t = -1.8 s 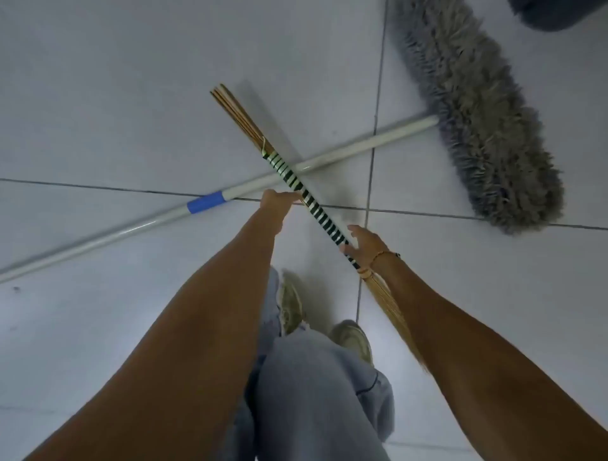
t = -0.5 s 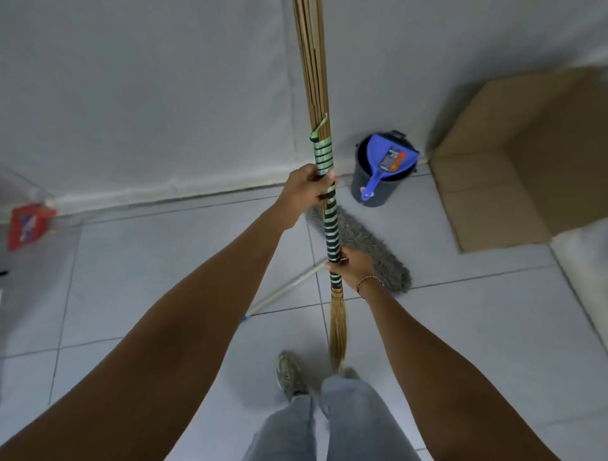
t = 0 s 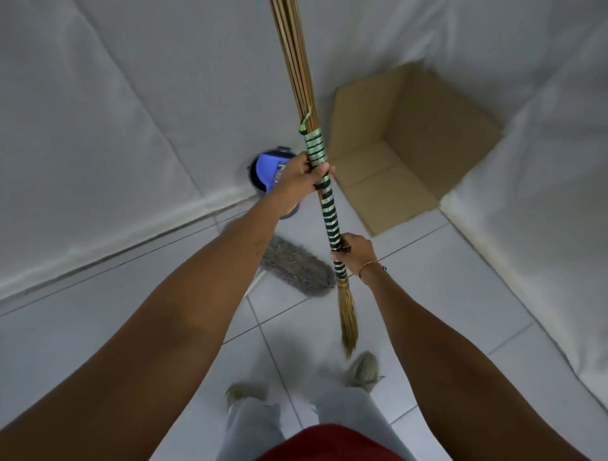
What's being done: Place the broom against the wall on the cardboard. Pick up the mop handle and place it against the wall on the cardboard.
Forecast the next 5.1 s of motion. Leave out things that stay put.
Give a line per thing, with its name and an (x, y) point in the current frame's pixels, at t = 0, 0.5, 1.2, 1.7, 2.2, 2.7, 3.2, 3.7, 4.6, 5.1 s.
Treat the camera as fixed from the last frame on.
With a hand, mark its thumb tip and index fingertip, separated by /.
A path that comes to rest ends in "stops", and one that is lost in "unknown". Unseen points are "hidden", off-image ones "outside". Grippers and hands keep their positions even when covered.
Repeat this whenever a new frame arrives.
stick broom with green striped wrap: (329, 207) (446, 156) (445, 74) (435, 66) (409, 88) (405, 97) (411, 80) (398, 98) stops
left hand: (325, 168)/(325, 165) (476, 111)/(469, 103) (472, 19)/(461, 16) (455, 20)/(449, 22) (422, 55)/(417, 55) (415, 66)/(410, 66) (405, 75)/(403, 80) (369, 131)/(354, 129) (245, 305)/(227, 313) (140, 352)/(125, 359)
right hand: (330, 256)/(335, 249) (441, 202)/(442, 194) (440, 105)/(442, 103) (431, 86)/(432, 87) (404, 106)/(407, 106) (401, 109)/(402, 111) (412, 96)/(410, 99) (398, 121)/(394, 126) (276, 249)/(274, 251) (182, 287)/(192, 286)

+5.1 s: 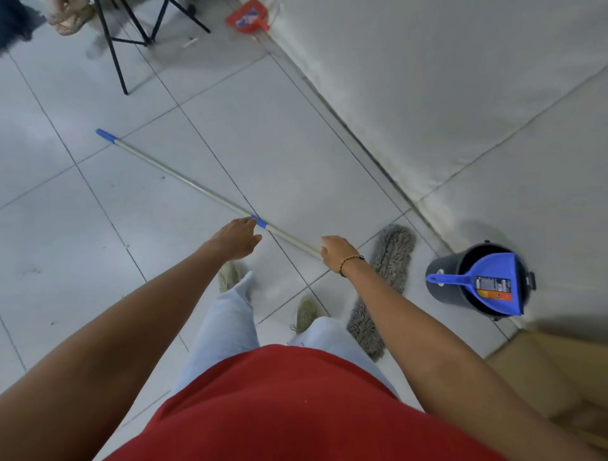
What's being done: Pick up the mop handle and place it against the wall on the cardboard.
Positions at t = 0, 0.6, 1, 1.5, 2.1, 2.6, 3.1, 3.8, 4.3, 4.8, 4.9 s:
gray dust mop with white and blue handle: (260, 222) (260, 222) (260, 222) (260, 223) (292, 155) (407, 115) (544, 257) outside outside outside outside
left hand: (258, 235)/(252, 219) (212, 177)/(212, 172) (224, 185)/(215, 191) (225, 190)/(225, 194) (266, 69)/(267, 67) outside outside outside outside outside outside
right hand: (325, 247)/(328, 253) (277, 213)/(280, 216) (270, 224)/(279, 216) (275, 230)/(278, 230) (307, 192)/(304, 188) (376, 157)/(381, 153) (477, 267)/(499, 266) outside outside outside outside

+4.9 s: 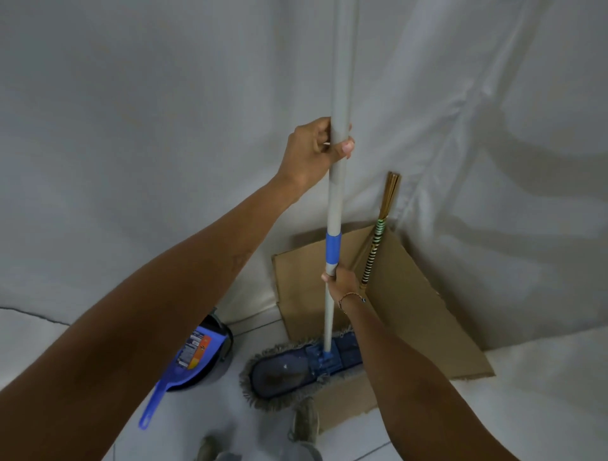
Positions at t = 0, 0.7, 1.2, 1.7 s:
gray dust mop with white and blue handle: (333, 249) (344, 242) (333, 235) (329, 239)
left hand: (350, 146)/(345, 134) (359, 168)/(355, 158) (340, 166)/(337, 160) (289, 200)/(290, 203)
right hand: (325, 276)/(329, 270) (334, 266)/(338, 262) (323, 260)/(329, 261) (330, 269)/(332, 270)

